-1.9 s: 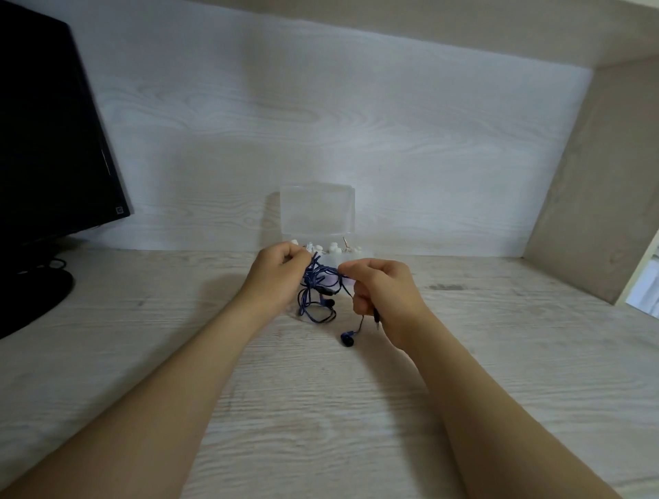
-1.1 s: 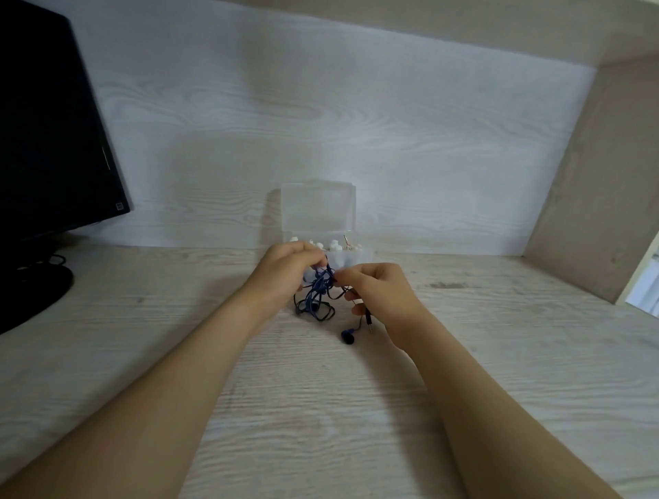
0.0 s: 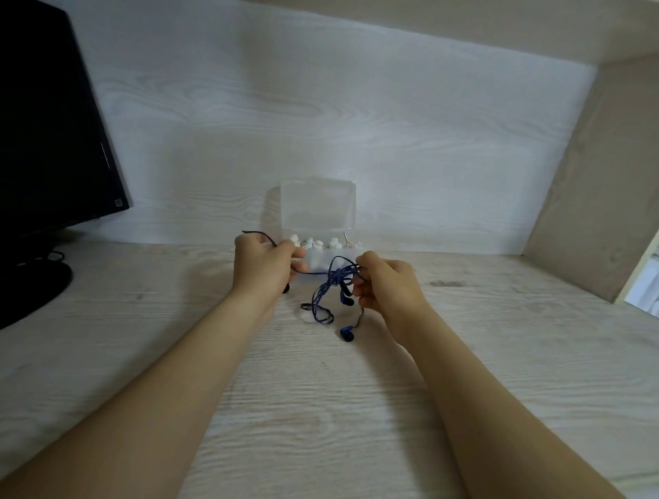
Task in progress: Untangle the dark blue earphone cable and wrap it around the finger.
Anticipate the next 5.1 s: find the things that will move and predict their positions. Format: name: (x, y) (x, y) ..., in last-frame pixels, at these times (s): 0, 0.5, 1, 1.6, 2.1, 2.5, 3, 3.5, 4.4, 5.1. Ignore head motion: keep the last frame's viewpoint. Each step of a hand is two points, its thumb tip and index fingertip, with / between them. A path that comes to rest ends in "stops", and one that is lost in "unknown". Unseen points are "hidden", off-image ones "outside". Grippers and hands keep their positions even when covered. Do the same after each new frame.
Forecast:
dark blue wired earphones: (337, 285) (343, 286) (352, 286) (341, 279) (341, 284) (345, 284) (341, 282) (338, 285) (328, 288) (332, 281)
left hand: (289, 248)/(292, 250) (284, 263)/(249, 233) (330, 263)/(320, 282) (323, 247)/(312, 274) (332, 258)/(339, 257) (351, 263)/(341, 254) (327, 252)/(333, 263) (333, 258)/(339, 264) (328, 253)/(327, 269) (323, 242)/(320, 256)
right hand: (360, 263)/(361, 279) (352, 239)/(349, 268) (365, 234)/(351, 267) (348, 265)/(367, 249) (349, 257)/(342, 262) (357, 258)/(342, 264) (354, 253)/(354, 247) (348, 266)/(342, 257) (335, 265)/(325, 266) (339, 261)/(333, 262)

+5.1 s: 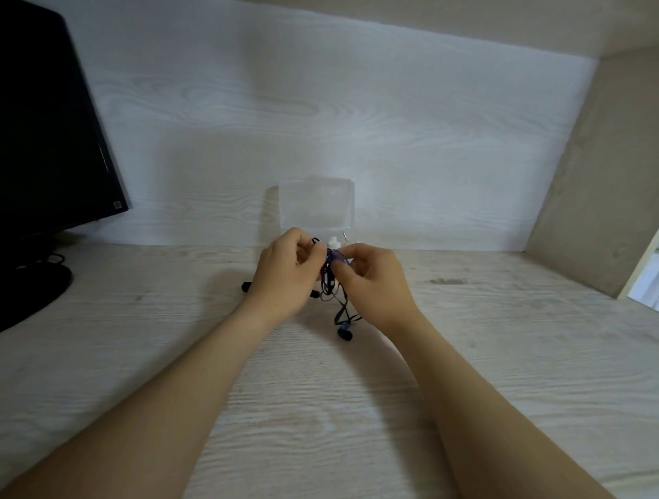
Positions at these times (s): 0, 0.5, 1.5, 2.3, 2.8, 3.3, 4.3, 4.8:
dark blue wired earphones: (331, 280) (334, 274) (329, 283) (329, 283) (328, 284) (336, 291) (306, 283) (300, 276)
left hand: (321, 241)/(318, 255) (313, 250)/(299, 274) (320, 253)/(334, 260) (305, 253)/(304, 245) (315, 250)/(323, 267) (328, 256)/(333, 267) (281, 228)/(287, 237) (251, 223)/(259, 239)
right hand: (337, 259)/(331, 261) (373, 255)/(361, 247) (346, 250)/(342, 280) (345, 256)/(342, 275) (354, 256)/(334, 262) (356, 255)/(342, 262) (318, 296)/(326, 270) (368, 248)/(358, 250)

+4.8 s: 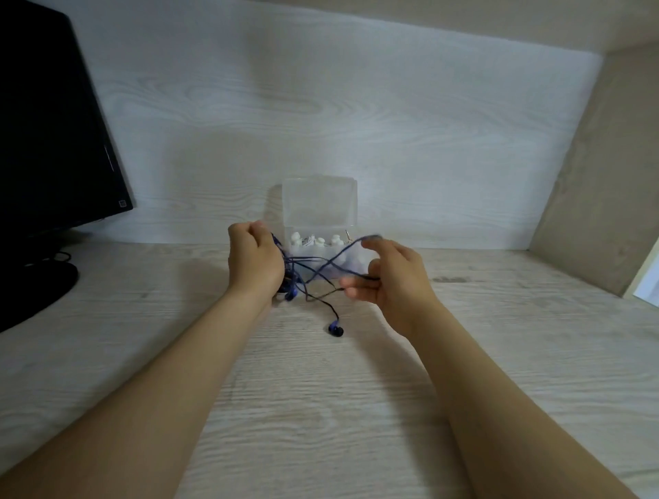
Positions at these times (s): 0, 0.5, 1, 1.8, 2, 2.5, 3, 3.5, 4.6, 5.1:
dark blue wired earphones: (303, 274) (320, 265) (347, 286) (312, 269) (314, 268) (325, 265) (330, 274) (329, 273) (348, 276) (376, 261)
left hand: (254, 221)/(262, 237) (304, 247)/(313, 256) (323, 277)/(343, 255) (295, 227)/(308, 236) (295, 225)/(306, 238) (296, 242)/(303, 242) (302, 248)/(311, 250) (287, 231)/(293, 230) (338, 278)/(350, 212) (345, 258)/(363, 273)
right hand: (371, 246)/(361, 247) (405, 244)/(395, 230) (390, 247)/(386, 199) (360, 265)/(359, 263) (376, 259)/(371, 263) (404, 248)/(384, 242) (388, 227)/(373, 222) (392, 248)/(380, 250) (345, 255)/(343, 266) (393, 220)/(381, 225)

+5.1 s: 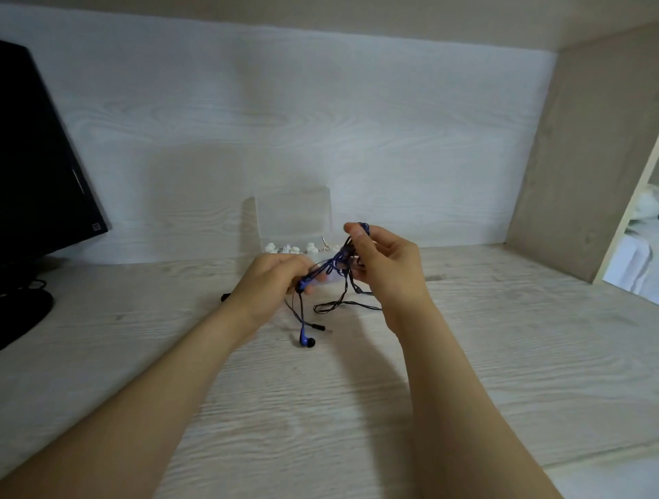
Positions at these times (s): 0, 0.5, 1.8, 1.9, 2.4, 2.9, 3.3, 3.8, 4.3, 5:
dark blue wired earphones: (341, 268) (351, 269) (353, 271) (351, 272) (349, 273) (347, 273) (362, 267) (345, 281) stops
left hand: (312, 267)/(329, 280) (301, 268)/(302, 291) (306, 273)/(311, 274) (320, 267)/(333, 274) (311, 267)/(319, 268) (319, 288)/(325, 294) (310, 268)/(309, 298) (333, 277)/(312, 270) (325, 284)/(338, 283) (307, 270)/(324, 268)
right hand: (354, 227)/(345, 232) (367, 229)/(360, 221) (353, 251)/(366, 220) (354, 250)/(365, 220) (356, 251)/(353, 225) (352, 243)/(348, 229) (366, 240)/(360, 228) (351, 248)/(343, 239) (354, 248)/(348, 233) (355, 252)/(346, 240)

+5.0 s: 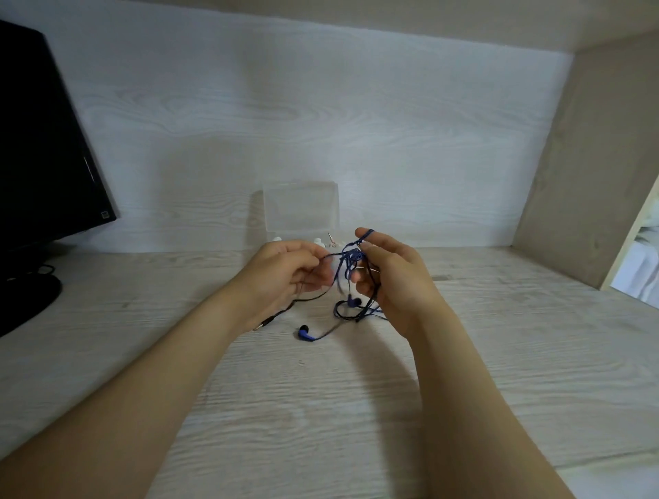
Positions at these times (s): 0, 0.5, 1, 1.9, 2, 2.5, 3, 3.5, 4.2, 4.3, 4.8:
dark blue wired earphones: (350, 273) (333, 279) (322, 284) (341, 275) (340, 278) (327, 283) (322, 284) (331, 288) (334, 284) (332, 281) (333, 278)
left hand: (314, 264)/(331, 263) (323, 255)/(328, 262) (320, 254)/(322, 266) (333, 256)/(329, 245) (333, 263)/(334, 256) (321, 252)/(336, 261) (320, 244)/(329, 268) (330, 267)/(333, 278) (319, 276)/(320, 286) (316, 271)/(332, 265) (328, 267)/(335, 255)
right hand: (363, 248)/(354, 236) (346, 245)/(350, 277) (334, 263)/(324, 257) (353, 249)/(343, 238) (352, 252)/(341, 241) (339, 249)/(330, 258) (336, 260)/(329, 263) (348, 263)/(353, 280) (377, 251)/(364, 262) (379, 244)/(367, 248) (363, 246)/(366, 240)

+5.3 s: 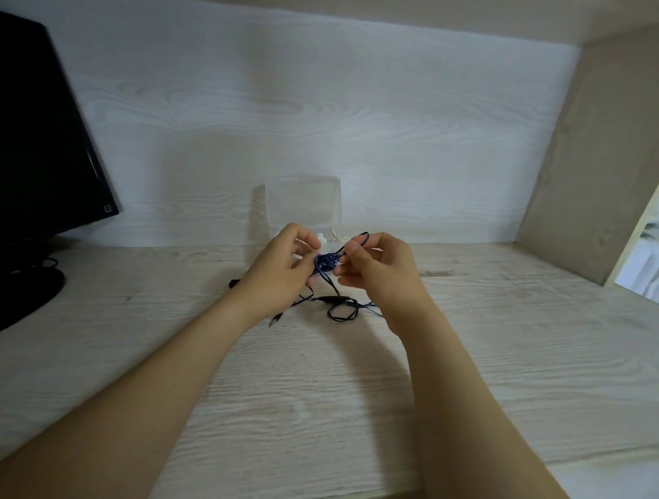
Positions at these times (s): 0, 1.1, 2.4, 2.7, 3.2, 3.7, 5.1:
dark blue wired earphones: (328, 270) (337, 280) (322, 282) (322, 282) (318, 275) (323, 272) (337, 277)
left hand: (310, 256)/(317, 250) (347, 288)/(350, 273) (322, 268)/(333, 265) (323, 267)/(328, 256) (333, 262)/(324, 255) (329, 269)/(335, 256) (278, 242)/(295, 239)
right hand: (351, 245)/(351, 249) (358, 261)/(352, 265) (379, 254)/(364, 249) (355, 273)/(353, 251) (340, 261)/(334, 261) (345, 252)/(334, 266) (393, 253)/(389, 265)

